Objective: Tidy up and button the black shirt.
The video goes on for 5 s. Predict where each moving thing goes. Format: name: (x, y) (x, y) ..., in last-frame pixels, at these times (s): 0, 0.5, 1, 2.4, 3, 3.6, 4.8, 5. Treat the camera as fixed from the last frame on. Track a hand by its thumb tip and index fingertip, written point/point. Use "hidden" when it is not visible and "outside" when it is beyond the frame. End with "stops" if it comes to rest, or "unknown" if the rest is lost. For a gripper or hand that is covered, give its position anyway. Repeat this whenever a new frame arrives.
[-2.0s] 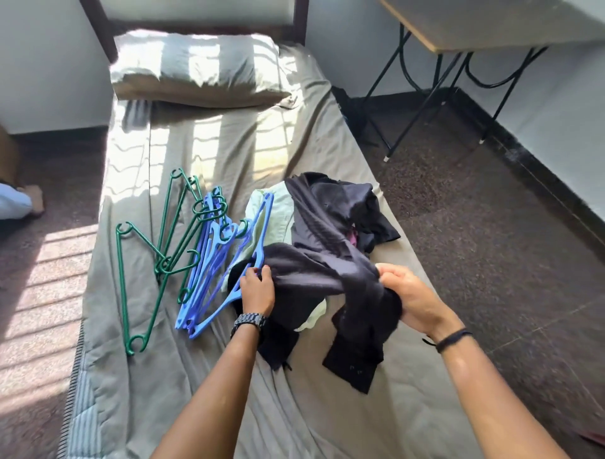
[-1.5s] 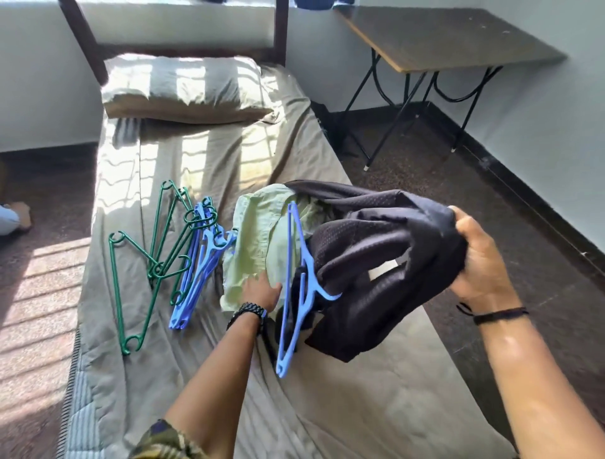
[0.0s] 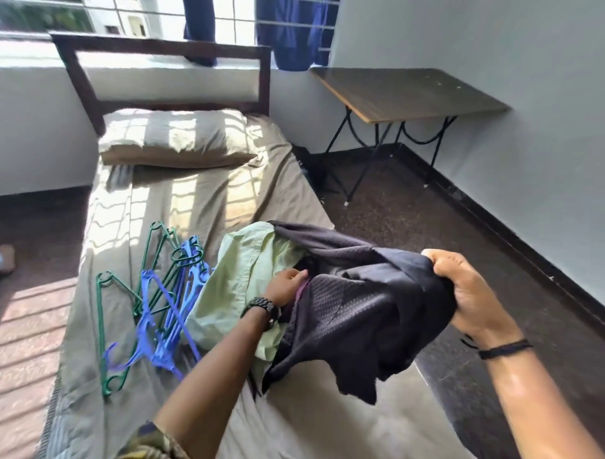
black button-up shirt: (364, 308) (439, 361) outside outside outside outside outside outside
left hand: (306, 274)/(302, 287) (382, 271)/(388, 279) (432, 275)/(431, 267) unknown
right hand: (423, 265)/(436, 277) (555, 319)/(587, 336) outside unknown

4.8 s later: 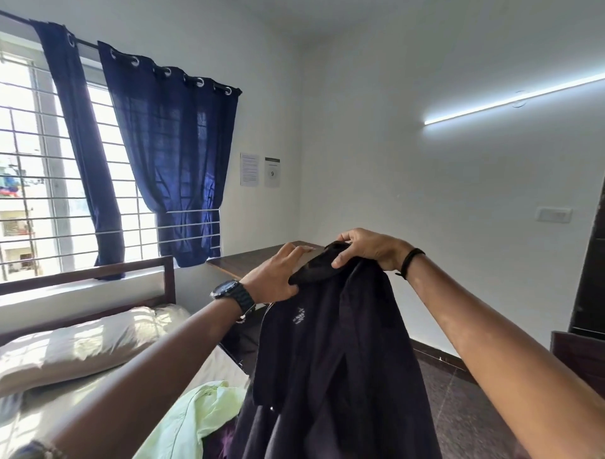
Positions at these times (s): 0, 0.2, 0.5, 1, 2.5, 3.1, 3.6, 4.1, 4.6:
black button-up shirt: (336, 360) (340, 360) (317, 361) (288, 356) (291, 370) (301, 363) (331, 358) (319, 357) (305, 345)
left hand: (298, 285)/(310, 252) (300, 269)/(298, 261) (322, 263)/(317, 265) (315, 234)/(297, 248) (294, 257)/(290, 264) (307, 253)/(310, 255) (270, 266)/(290, 255) (279, 235)/(285, 242) (298, 226)/(285, 216)
right hand: (332, 268)/(329, 256) (331, 261)/(335, 249) (352, 282)/(346, 272) (325, 266)/(323, 271) (339, 276)/(340, 275) (329, 272)/(334, 274) (353, 238)/(332, 247) (375, 255)/(356, 267) (359, 248)/(365, 245)

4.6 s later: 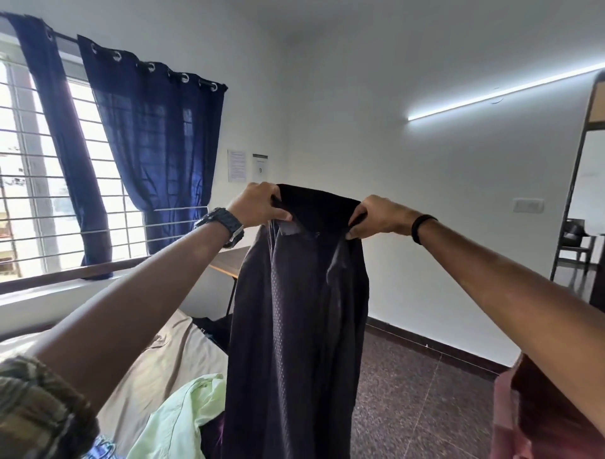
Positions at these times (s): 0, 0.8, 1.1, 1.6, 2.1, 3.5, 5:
black button-up shirt: (298, 326) (302, 287) (286, 433) outside outside outside outside
left hand: (289, 216)/(277, 207) (267, 142)/(259, 153) (266, 338)/(262, 333) (269, 399)/(266, 395) outside outside outside
right hand: (346, 236)/(352, 232) (347, 157)/(345, 161) (317, 332)/(319, 332) (313, 399)/(311, 400) outside outside outside

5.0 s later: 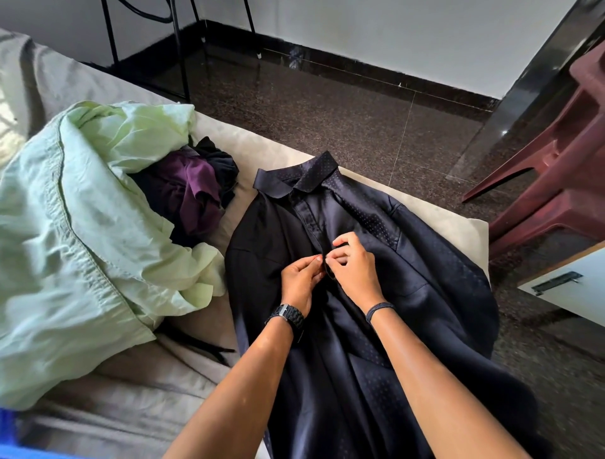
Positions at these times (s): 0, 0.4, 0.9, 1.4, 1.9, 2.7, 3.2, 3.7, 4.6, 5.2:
black button-up shirt: (354, 308) (356, 309) (358, 316) (362, 326) (361, 323) (362, 322) (362, 328) stops
left hand: (320, 259)/(325, 258) (323, 260)/(327, 259) (327, 266)/(319, 260) (327, 290)/(325, 291) (323, 284)/(316, 280) (346, 290)/(351, 291) (347, 292)/(351, 293) (347, 287)/(351, 293) (345, 288)/(337, 285) (345, 290)/(338, 285)
right hand: (329, 259)/(335, 245) (329, 258)/(337, 248) (344, 263)/(344, 257) (366, 294)/(364, 296) (360, 295)/(355, 292) (362, 281)/(358, 283) (360, 287)/(353, 291) (353, 291)/(353, 294) (356, 285)/(357, 291) (357, 290)/(360, 289)

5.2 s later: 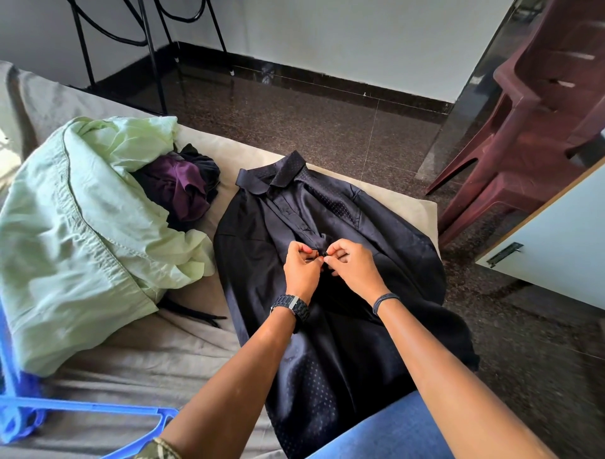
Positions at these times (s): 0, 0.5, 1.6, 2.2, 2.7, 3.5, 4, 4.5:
left hand: (317, 260)/(309, 254) (325, 249)/(311, 250) (322, 254)/(312, 254) (321, 255)/(307, 254) (315, 267)/(319, 255) (327, 296)/(320, 292) (336, 276)/(338, 274) (338, 285)/(340, 285)
right hand: (326, 258)/(328, 256) (329, 253)/(331, 255) (329, 254)/(330, 260) (333, 251)/(332, 255) (347, 264)/(343, 260) (351, 279)/(350, 279) (354, 275)/(357, 277) (349, 284)/(349, 286)

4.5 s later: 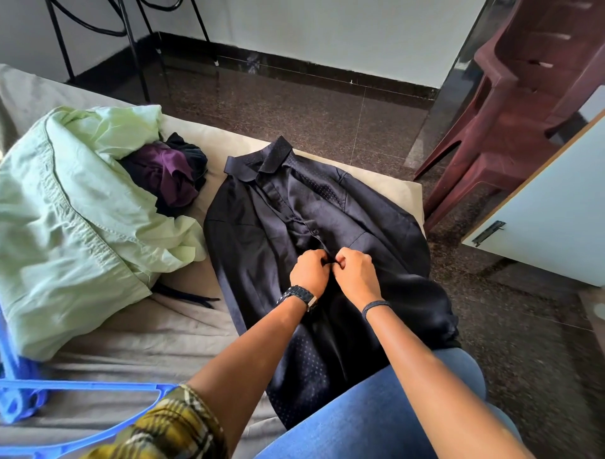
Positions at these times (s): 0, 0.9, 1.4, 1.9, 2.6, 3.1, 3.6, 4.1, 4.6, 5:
left hand: (327, 264)/(329, 264) (320, 247)/(324, 251) (348, 269)/(347, 268) (349, 284)/(347, 280) (348, 287)/(341, 289) (356, 280)/(354, 282) (352, 286)/(353, 287) (362, 300)/(365, 300) stops
right hand: (337, 262)/(338, 264) (368, 272)/(359, 266) (367, 282)/(368, 272) (365, 266)/(370, 265) (363, 288)/(371, 295) (366, 288)/(362, 276) (362, 283)/(358, 278) (367, 298)/(362, 285) (365, 291)/(368, 285) (364, 290)/(367, 284)

